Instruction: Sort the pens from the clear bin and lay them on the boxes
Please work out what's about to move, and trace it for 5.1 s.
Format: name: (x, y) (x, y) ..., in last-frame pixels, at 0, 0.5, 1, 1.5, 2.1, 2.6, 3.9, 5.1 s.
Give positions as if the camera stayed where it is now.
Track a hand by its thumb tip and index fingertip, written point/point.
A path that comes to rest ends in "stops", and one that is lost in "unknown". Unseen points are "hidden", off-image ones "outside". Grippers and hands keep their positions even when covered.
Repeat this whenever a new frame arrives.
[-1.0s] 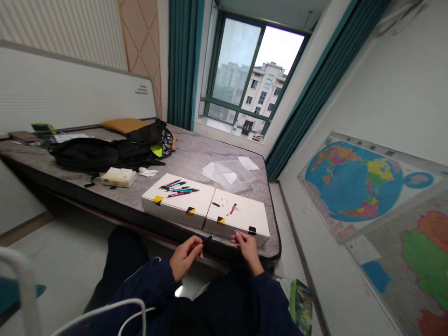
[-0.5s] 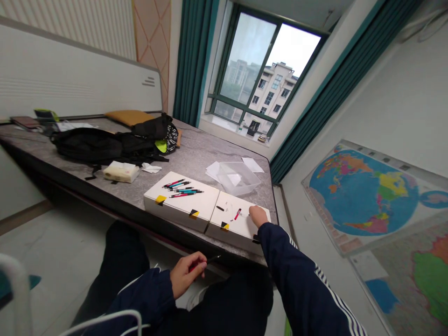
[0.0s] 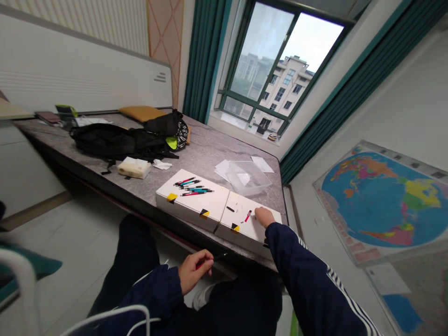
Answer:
red pen: (211, 259) (210, 257) (214, 270) (217, 271) (222, 277) (224, 275) (243, 287) (242, 287)
black pen grip sleeve: (219, 257) (220, 254) (224, 268) (225, 269) (232, 274) (235, 273) (256, 286) (250, 286)
left hand: (213, 260)/(213, 263) (214, 257)/(214, 261) (221, 271)/(221, 271) (219, 268)/(220, 277) (223, 274)/(222, 285) (227, 278)/(224, 283) (245, 289)/(241, 297) (245, 291)/(240, 297)
right hand: (257, 216)/(258, 215) (237, 234)/(234, 250) (230, 260)/(226, 274) (229, 261)/(227, 275) (228, 270)/(231, 283) (228, 272)/(235, 285) (251, 286)/(249, 288) (250, 287)/(246, 284)

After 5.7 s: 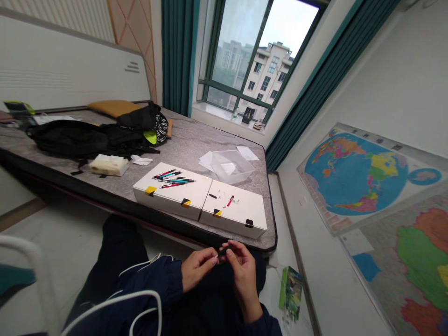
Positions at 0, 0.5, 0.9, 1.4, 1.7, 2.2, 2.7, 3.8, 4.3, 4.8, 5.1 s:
red pen: (216, 258) (212, 256) (213, 254) (207, 252) (202, 247) (197, 242) (202, 246) (197, 241) (194, 246) (192, 245) (201, 242)
black pen grip sleeve: (223, 252) (226, 248) (225, 246) (230, 201) (228, 196) stops
left hand: (218, 258)/(217, 265) (216, 254)/(215, 264) (216, 254)/(212, 267) (210, 250)/(207, 263) (204, 245)/(202, 258) (200, 239)/(200, 252) (204, 243)/(204, 257) (201, 239)/(204, 253) (196, 236)/(200, 249) (193, 232)/(197, 237) (200, 235)/(200, 238)
right hand: (229, 251)/(228, 242) (234, 246)/(235, 239) (233, 244)/(234, 236) (230, 197)/(231, 198) (228, 194)/(230, 195) (219, 205)/(216, 210) (213, 224)/(213, 229) (204, 235)/(200, 240) (230, 193)/(230, 195) (219, 215)/(218, 223) (207, 246)/(200, 249)

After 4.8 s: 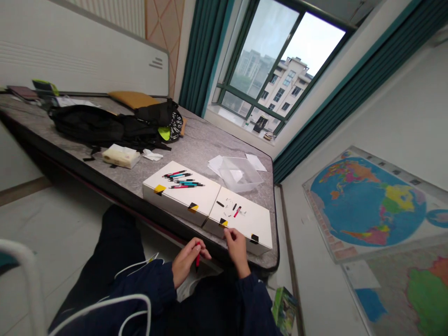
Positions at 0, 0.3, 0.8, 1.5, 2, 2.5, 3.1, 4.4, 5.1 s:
red pen: (198, 258) (207, 256) (202, 263) (203, 263) (207, 256) (206, 267) (205, 261) (205, 265) (208, 266)
left hand: (202, 244)/(204, 249) (209, 249)/(207, 251) (206, 250)/(208, 270) (207, 250)/(207, 268) (202, 242)/(203, 260) (209, 256)/(199, 270) (203, 242)/(191, 262) (205, 248)/(195, 268) (208, 249)/(194, 270)
right hand: (227, 228)/(224, 234) (213, 261)/(204, 262) (211, 259)/(209, 258) (213, 260)/(209, 259) (215, 259)/(212, 257) (213, 264)/(205, 280) (218, 266)/(214, 271) (224, 268)/(220, 277) (223, 267)/(219, 276)

